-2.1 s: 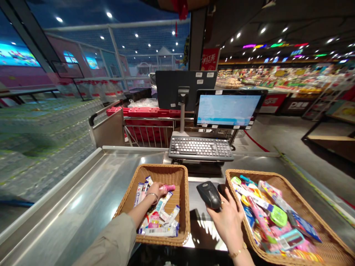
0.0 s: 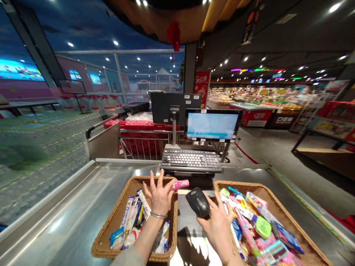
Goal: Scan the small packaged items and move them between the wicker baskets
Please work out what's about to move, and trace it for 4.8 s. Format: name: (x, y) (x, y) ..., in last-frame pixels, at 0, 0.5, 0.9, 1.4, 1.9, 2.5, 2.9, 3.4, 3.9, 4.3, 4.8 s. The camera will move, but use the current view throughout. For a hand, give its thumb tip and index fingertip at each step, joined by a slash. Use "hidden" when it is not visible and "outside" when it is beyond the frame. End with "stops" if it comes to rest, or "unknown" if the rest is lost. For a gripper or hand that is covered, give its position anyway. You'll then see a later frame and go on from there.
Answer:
black handheld barcode scanner: (198, 202) (199, 202) (201, 203) (203, 206) (209, 207) (226, 209) (239, 213) (253, 217) (274, 227) (298, 237) (309, 243)
small pink bottle: (180, 184) (182, 183) (184, 184) (188, 184) (195, 184) (219, 185) (238, 189) (259, 194) (272, 200) (287, 213) (299, 232)
left hand: (170, 190)/(174, 180) (172, 189)/(175, 180) (173, 189)/(176, 180) (177, 191)/(179, 181) (183, 191)/(184, 180) (198, 191)/(199, 180) (210, 193)/(210, 182) (222, 196)/(222, 186) (233, 202)/(230, 192) (249, 214)/(241, 206) (261, 237)/(253, 224)
right hand: (203, 215)/(198, 204) (205, 215)/(199, 203) (206, 216)/(199, 204) (209, 219)/(202, 206) (215, 220)/(210, 207) (228, 221)/(226, 209) (241, 224)/(240, 213) (255, 228)/(254, 217) (273, 236)/(277, 228) (296, 244)/(297, 240) (305, 249)/(306, 249)

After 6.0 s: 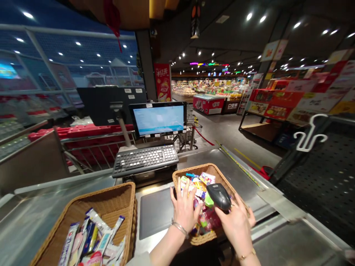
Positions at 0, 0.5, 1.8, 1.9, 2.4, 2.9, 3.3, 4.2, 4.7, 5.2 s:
black handheld barcode scanner: (219, 197) (191, 192) (145, 208) (144, 209) (143, 211) (144, 209) (144, 210) (149, 208) (152, 205) (155, 206)
small round white and orange candy container: outside outside hidden hidden hidden hidden hidden (97, 244) (99, 236) (107, 210)
left hand: (201, 202)/(197, 189) (176, 201)/(168, 185) (105, 235)/(97, 221) (99, 238)/(92, 224) (78, 259)/(81, 241) outside outside (100, 252)/(103, 240) (103, 245)/(104, 234) (114, 217)/(113, 202)
right hand: (216, 203)/(220, 199) (188, 200)/(192, 195) (143, 218)/(147, 213) (142, 219)/(146, 214) (141, 221)/(145, 215) (142, 220)/(147, 214) (142, 220)/(147, 213) (149, 218)/(151, 213) (153, 216)/(154, 210) (158, 217)/(157, 202)

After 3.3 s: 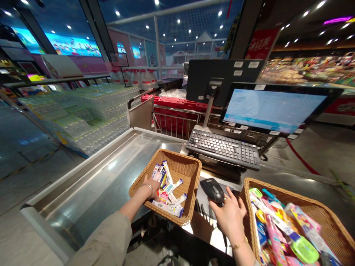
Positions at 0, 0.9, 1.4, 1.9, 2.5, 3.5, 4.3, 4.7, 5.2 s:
black handheld barcode scanner: (212, 191) (218, 194) (222, 193) (225, 196) (220, 197) stops
small round white and orange candy container: hidden (170, 186) (173, 183) (189, 172) (201, 173) stops
left hand: (159, 203)/(159, 192) (168, 191)/(170, 185) (171, 188)/(172, 182) (185, 177)/(186, 166) (196, 180)/(197, 167) (198, 180)/(199, 167) stops
right hand: (211, 199)/(213, 195) (217, 202)/(218, 198) (223, 204)/(222, 198) (227, 208)/(228, 195) (223, 210)/(221, 201) (222, 211)/(218, 204) stops

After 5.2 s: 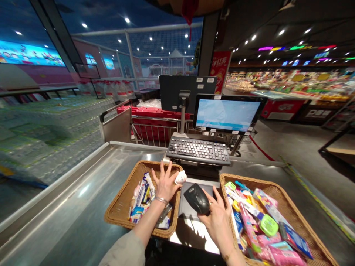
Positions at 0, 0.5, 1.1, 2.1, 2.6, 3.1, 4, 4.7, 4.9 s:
black handheld barcode scanner: (197, 199) (199, 200) (214, 202) (250, 215) (275, 224) (291, 233) (275, 220) (227, 199) (216, 197)
small round white and orange candy container: (181, 177) (184, 176) (197, 176) (226, 186) (239, 192) (243, 192) stops
left hand: (181, 185)/(180, 173) (183, 183)/(183, 171) (196, 182)/(197, 170) (226, 194)/(229, 180) (241, 199)/(243, 186) (244, 197)/(246, 185) (237, 188)/(231, 170) (196, 185)/(188, 168) (184, 185)/(177, 169)
right hand: (203, 213)/(197, 204) (206, 213)/(202, 206) (219, 216)/(214, 204) (250, 223)/(251, 213) (273, 233)/(276, 226) (290, 242)/(294, 234) (271, 229)/(274, 226) (226, 208)/(228, 206) (215, 206)/(217, 202)

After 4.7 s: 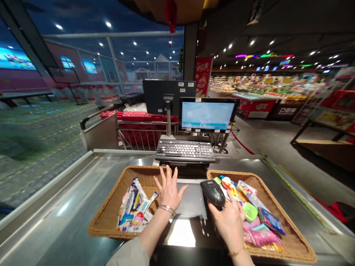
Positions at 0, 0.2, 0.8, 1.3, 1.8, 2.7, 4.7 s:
black handheld barcode scanner: (212, 193) (202, 193) (187, 195) (184, 196) (183, 196) (185, 195) (197, 194)
white stick packet with blue end: hidden hidden (149, 201) (149, 201) (149, 201) (149, 201) (159, 199)
left hand: (184, 184)/(176, 168) (173, 186)/(164, 171) (147, 193)/(140, 180) (142, 204)/(138, 189) (141, 202)/(138, 193) (136, 227)/(132, 223) (159, 205)/(159, 200)
right hand: (211, 202)/(213, 200) (201, 201)/(204, 198) (186, 204)/(189, 200) (182, 205)/(186, 201) (182, 205)/(185, 200) (184, 203)/(188, 200) (197, 202)/(198, 199)

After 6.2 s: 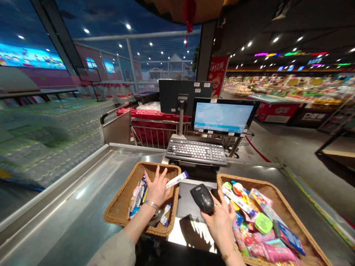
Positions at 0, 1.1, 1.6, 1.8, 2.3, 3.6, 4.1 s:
black handheld barcode scanner: (202, 199) (194, 199) (194, 199) (194, 199) (194, 199) (212, 201) (229, 207)
white stick packet with blue end: (177, 180) (179, 179) (179, 179) (179, 178) (179, 177) (197, 176) (214, 181)
left hand: (169, 186)/(169, 184) (169, 185)/(170, 184) (169, 184)/(171, 184) (169, 185)/(171, 184) (170, 184)/(171, 183) (187, 181)/(188, 180) (203, 182)/(205, 181)
right hand: (205, 209)/(203, 200) (198, 210)/(194, 203) (199, 211)/(194, 202) (199, 210)/(194, 203) (198, 211)/(194, 203) (215, 213)/(212, 202) (231, 218)/(232, 206)

